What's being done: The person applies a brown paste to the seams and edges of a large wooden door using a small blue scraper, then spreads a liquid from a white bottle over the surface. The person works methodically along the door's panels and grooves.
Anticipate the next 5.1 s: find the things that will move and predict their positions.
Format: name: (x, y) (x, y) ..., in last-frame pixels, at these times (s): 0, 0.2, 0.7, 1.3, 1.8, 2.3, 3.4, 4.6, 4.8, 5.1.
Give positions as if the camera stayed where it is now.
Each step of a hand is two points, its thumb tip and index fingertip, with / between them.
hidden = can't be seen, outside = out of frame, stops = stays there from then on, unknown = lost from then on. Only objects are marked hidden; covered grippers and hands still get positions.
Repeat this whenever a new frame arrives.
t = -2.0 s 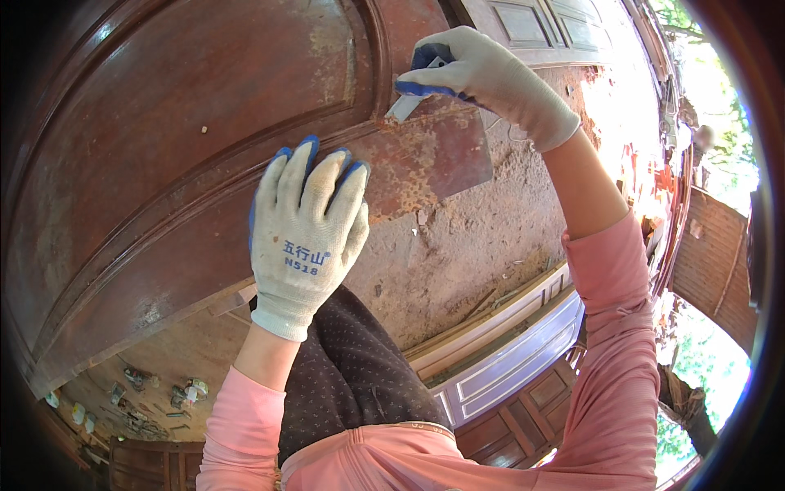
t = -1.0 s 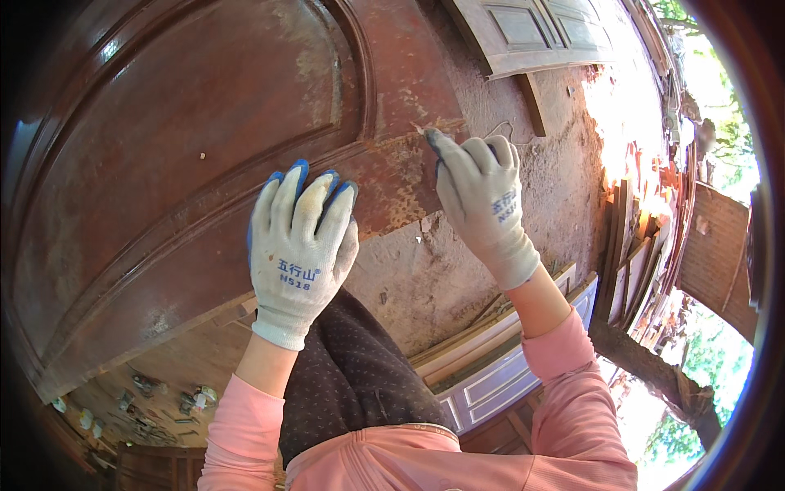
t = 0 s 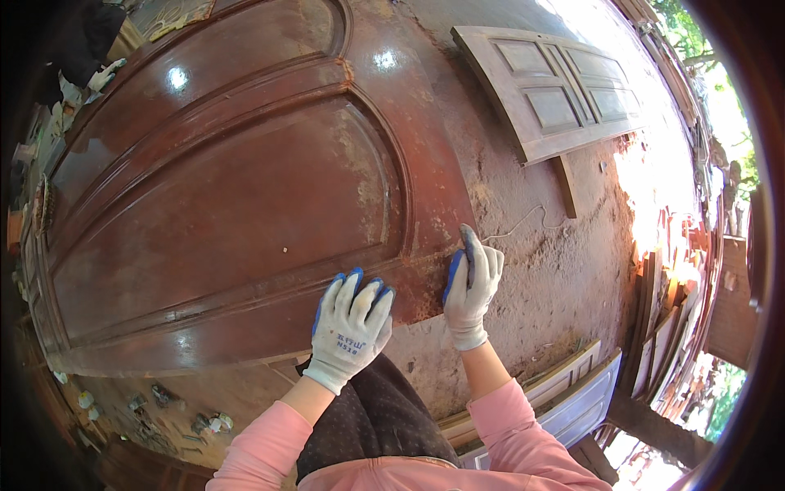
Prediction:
small blue-grey scraper blade: (465, 237) (455, 233) (455, 235) (462, 245) (466, 243) (471, 241) (71, 192) hidden hidden (56, 172)
left hand: (385, 316)/(389, 292) (385, 317)/(390, 295) (393, 325)/(394, 298) (325, 201)/(313, 156) (331, 223)/(331, 178) (191, 238)/(175, 208) (123, 252)/(109, 240) (86, 254)/(79, 253) unknown
right hand: (463, 254)/(468, 225) (458, 253)/(460, 226) (457, 257)/(459, 230) (461, 264)/(465, 236) (466, 269)/(472, 238) (469, 264)/(475, 235) (78, 196)/(67, 191) (58, 178)/(62, 173) (57, 181)/(60, 175) (53, 175)/(57, 172)

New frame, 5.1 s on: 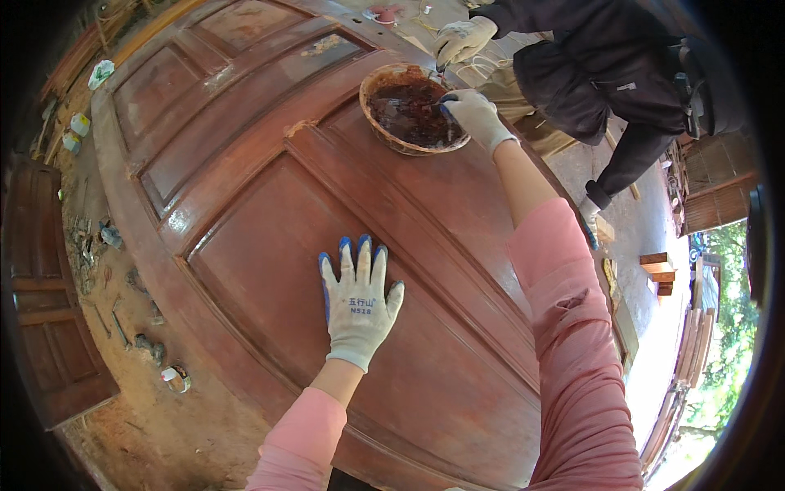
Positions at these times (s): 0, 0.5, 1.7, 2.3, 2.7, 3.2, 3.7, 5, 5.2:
small blue-grey scraper blade: (443, 107) (541, 191) (578, 435) (577, 434) (577, 435) (577, 434) (606, 419) (622, 352) (623, 348)
left hand: (397, 283)/(377, 248) (382, 274)/(368, 239) (551, 469)/(558, 458) (554, 470)/(558, 458) (554, 470)/(557, 459) (553, 471)/(557, 459) (556, 465)/(561, 454) (557, 449)/(563, 438) (558, 449)/(562, 437)
right hand: (442, 104)/(437, 104) (568, 208)/(549, 192) (572, 447)/(579, 440) (572, 444)/(574, 443) (572, 445)/(576, 440) (572, 444)/(574, 443) (604, 426)/(608, 418) (620, 360)/(622, 354) (618, 360)/(621, 354)

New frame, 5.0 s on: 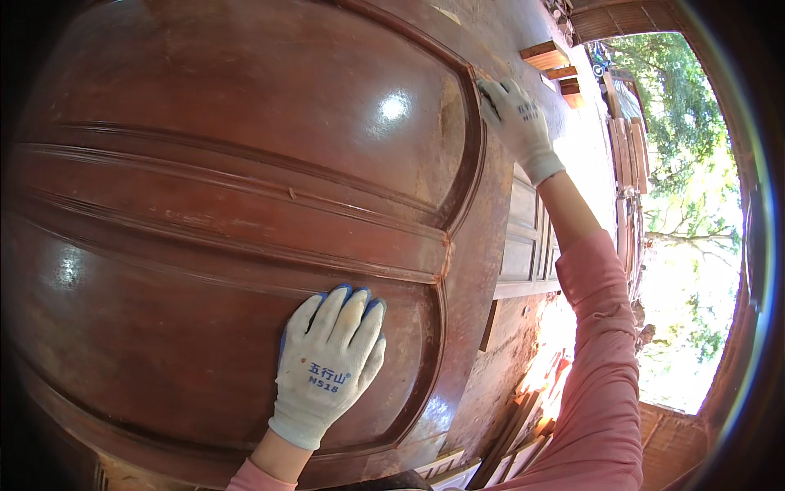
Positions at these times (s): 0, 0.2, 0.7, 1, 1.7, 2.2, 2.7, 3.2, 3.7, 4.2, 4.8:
small blue-grey scraper blade: (477, 81) (475, 75) (465, 76) (475, 82) (470, 75) (475, 77) (474, 73) (473, 75) (477, 76) (477, 72) (497, 68)
right hand: (481, 97)/(482, 86) (481, 100)/(479, 87) (473, 96)/(473, 90) (474, 104)/(475, 91) (470, 98)/(472, 86) (477, 105)/(473, 95) (481, 97)/(476, 89) (477, 98)/(475, 92) (483, 101)/(479, 88) (486, 93)/(482, 85) (499, 87)/(497, 76)

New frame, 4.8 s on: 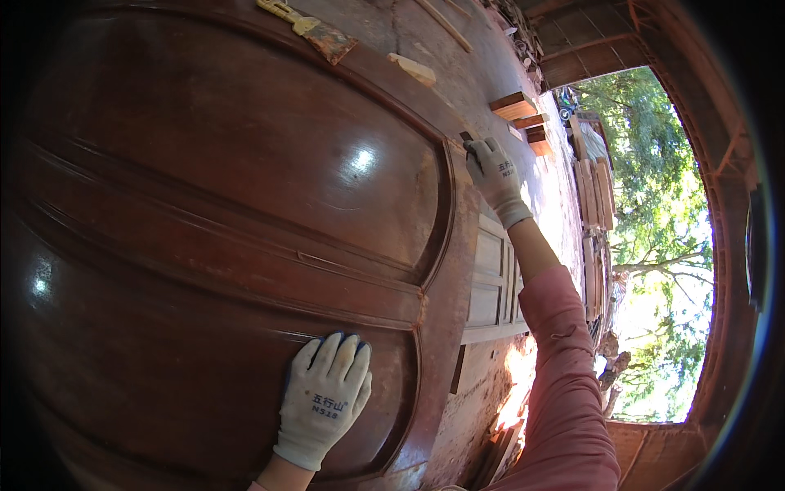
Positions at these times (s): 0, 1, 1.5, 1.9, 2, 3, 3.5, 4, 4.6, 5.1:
small blue-grey scraper blade: (467, 140) (466, 166) (451, 364) (444, 380) (435, 382) (223, 485) (192, 489) (158, 481) hidden hidden
left hand: (367, 374)/(364, 349) (361, 369)/(358, 343) (350, 399)/(339, 355) (304, 469)/(278, 434) (301, 475)/(278, 443) unknown
right hand: (467, 157)/(466, 147) (475, 175)/(468, 166) (455, 376)/(457, 356) (461, 387)/(450, 375) (454, 390)/(442, 378) outside/(225, 479) outside outside unknown

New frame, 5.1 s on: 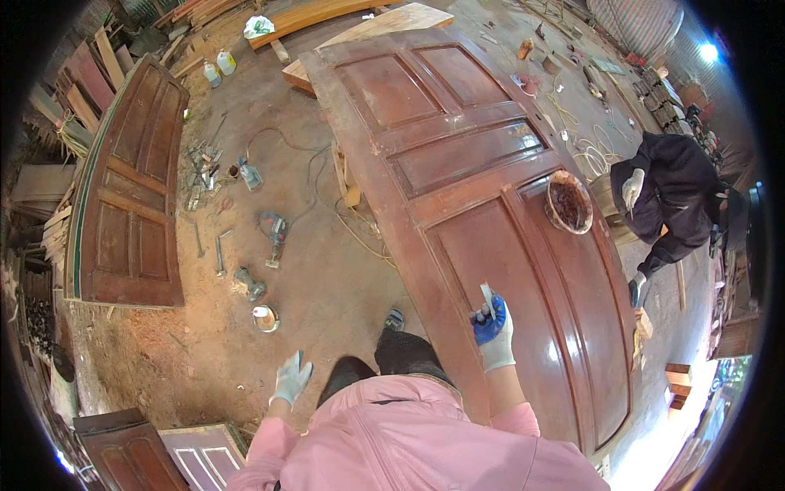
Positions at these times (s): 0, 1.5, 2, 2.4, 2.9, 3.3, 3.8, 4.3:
small blue-grey scraper blade: (488, 298) (459, 234) (458, 251) (454, 256) (442, 272) (434, 282) (440, 263) (444, 177)
left hand: (310, 365)/(297, 352) (363, 161)/(364, 140) (314, 96)/(303, 85) (363, 166)/(369, 145) (383, 169)/(395, 146) (388, 163)/(400, 142) (383, 140)/(383, 117) unknown
right hand: (495, 296)/(488, 290) (466, 236)/(465, 238) (466, 252)/(465, 254) (461, 256)/(461, 260) (449, 274)/(448, 275) (439, 285)/(439, 284) (447, 266)/(447, 263) (451, 179)/(446, 177)

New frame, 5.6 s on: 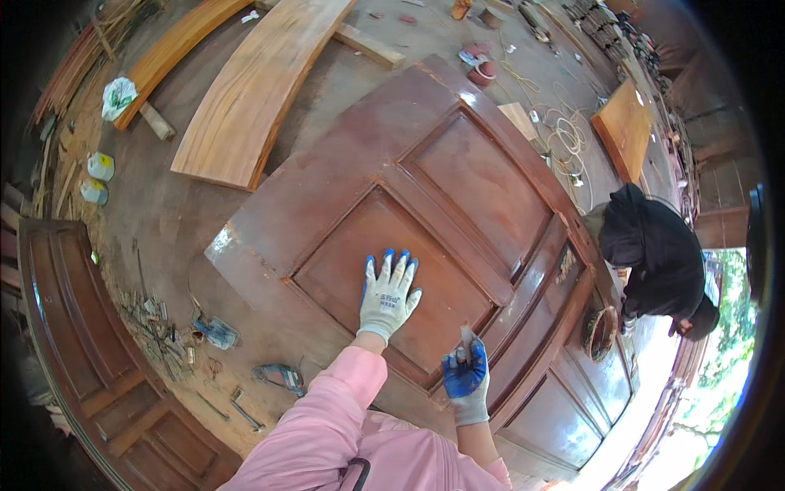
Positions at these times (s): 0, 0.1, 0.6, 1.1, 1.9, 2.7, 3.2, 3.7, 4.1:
small blue-grey scraper blade: (467, 340) (461, 327) (450, 314) (522, 395) (586, 364) (588, 342) (596, 357) (509, 464) hidden
left hand: (418, 291)/(413, 258) (420, 291)/(415, 259) (423, 290)/(420, 261) (404, 278)/(404, 250) (414, 314)/(395, 279) (389, 306)/(370, 272) (389, 298)/(369, 265) (354, 277)/(367, 262) (391, 343)/(402, 322)
right hand: (480, 345)/(471, 334) (473, 334)/(463, 322) (464, 324)/(454, 312) (529, 400)/(525, 386) (593, 366)/(589, 358) (588, 342)/(585, 344) (590, 360)/(593, 359) (507, 465)/(509, 463) (389, 475)/(383, 478)

